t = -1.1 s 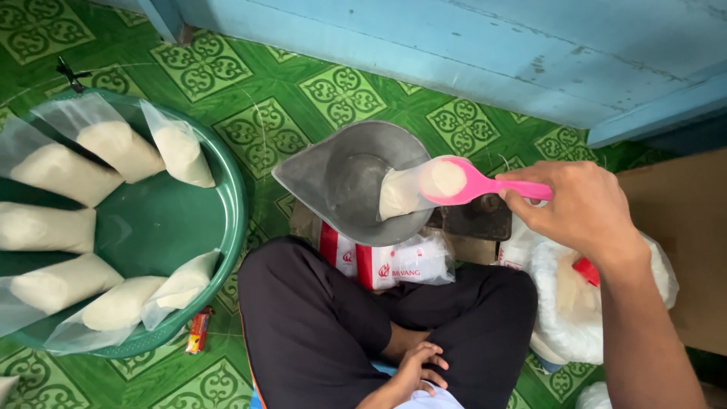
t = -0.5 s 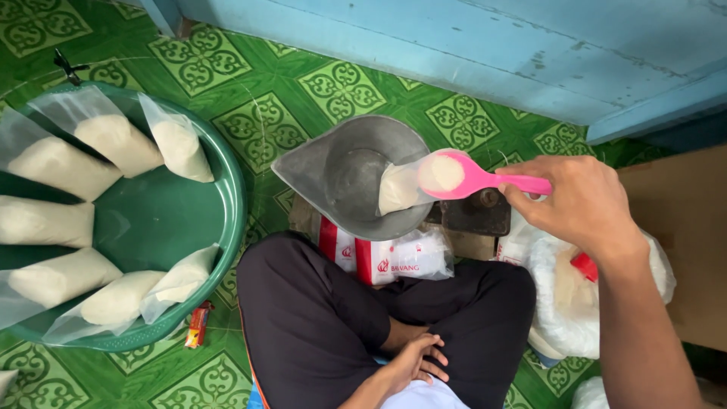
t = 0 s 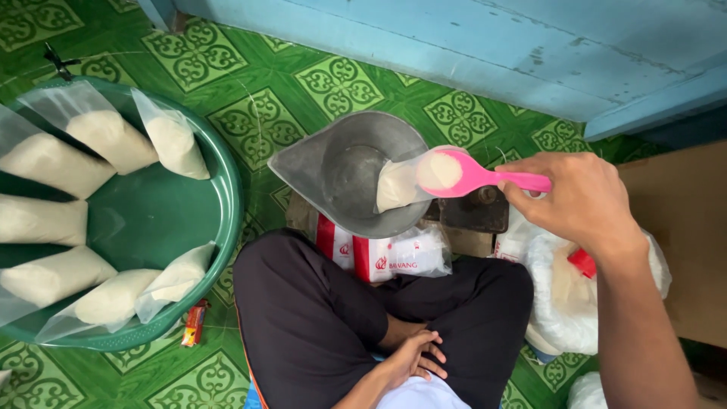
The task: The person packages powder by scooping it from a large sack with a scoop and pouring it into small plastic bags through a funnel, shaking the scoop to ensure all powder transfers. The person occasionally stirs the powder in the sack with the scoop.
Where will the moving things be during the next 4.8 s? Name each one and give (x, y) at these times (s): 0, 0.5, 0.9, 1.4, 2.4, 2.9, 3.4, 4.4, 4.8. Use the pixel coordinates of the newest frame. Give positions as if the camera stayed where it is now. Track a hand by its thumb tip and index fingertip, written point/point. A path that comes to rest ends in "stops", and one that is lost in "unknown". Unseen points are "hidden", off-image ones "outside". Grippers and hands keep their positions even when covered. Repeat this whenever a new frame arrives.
right hand: (513, 183)/(501, 172) (512, 183)/(502, 171) (514, 185)/(505, 171) (516, 184)/(506, 170) (515, 184)/(507, 174) (516, 180)/(507, 180) (517, 180)/(509, 182) (496, 179)/(493, 165) (496, 183)/(491, 167)

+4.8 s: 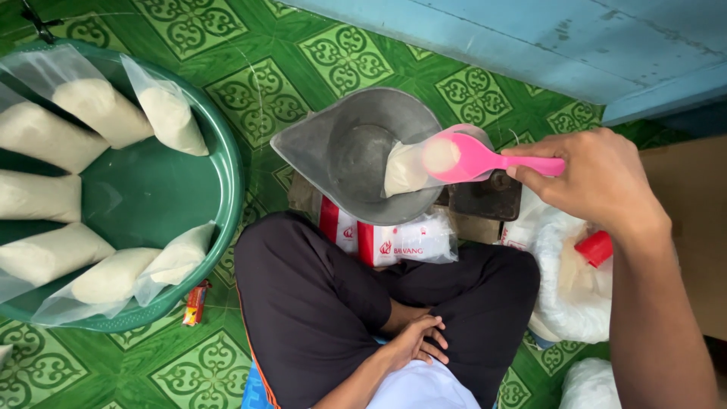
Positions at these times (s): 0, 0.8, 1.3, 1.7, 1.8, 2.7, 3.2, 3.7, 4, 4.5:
pink plastic spoon: (486, 160) (488, 161) (478, 163) (470, 160) (468, 157) (477, 159) (527, 163) (643, 215) (703, 261) (596, 278)
left hand: (440, 316)/(442, 328) (439, 316)/(442, 328) (439, 315)/(442, 328) (439, 315)/(442, 328) (439, 315)/(442, 328) (440, 315)/(443, 327) (436, 313)/(442, 325) (432, 305)/(440, 325) (426, 307)/(437, 324) (439, 328)/(436, 326)
right hand: (518, 169)/(513, 152) (525, 172)/(515, 155) (504, 179)/(502, 162) (501, 165)/(491, 152) (496, 161)/(487, 150) (510, 161)/(500, 156) (575, 171)/(545, 171) (686, 234)/(669, 225) outside/(720, 273) (602, 314)/(596, 290)

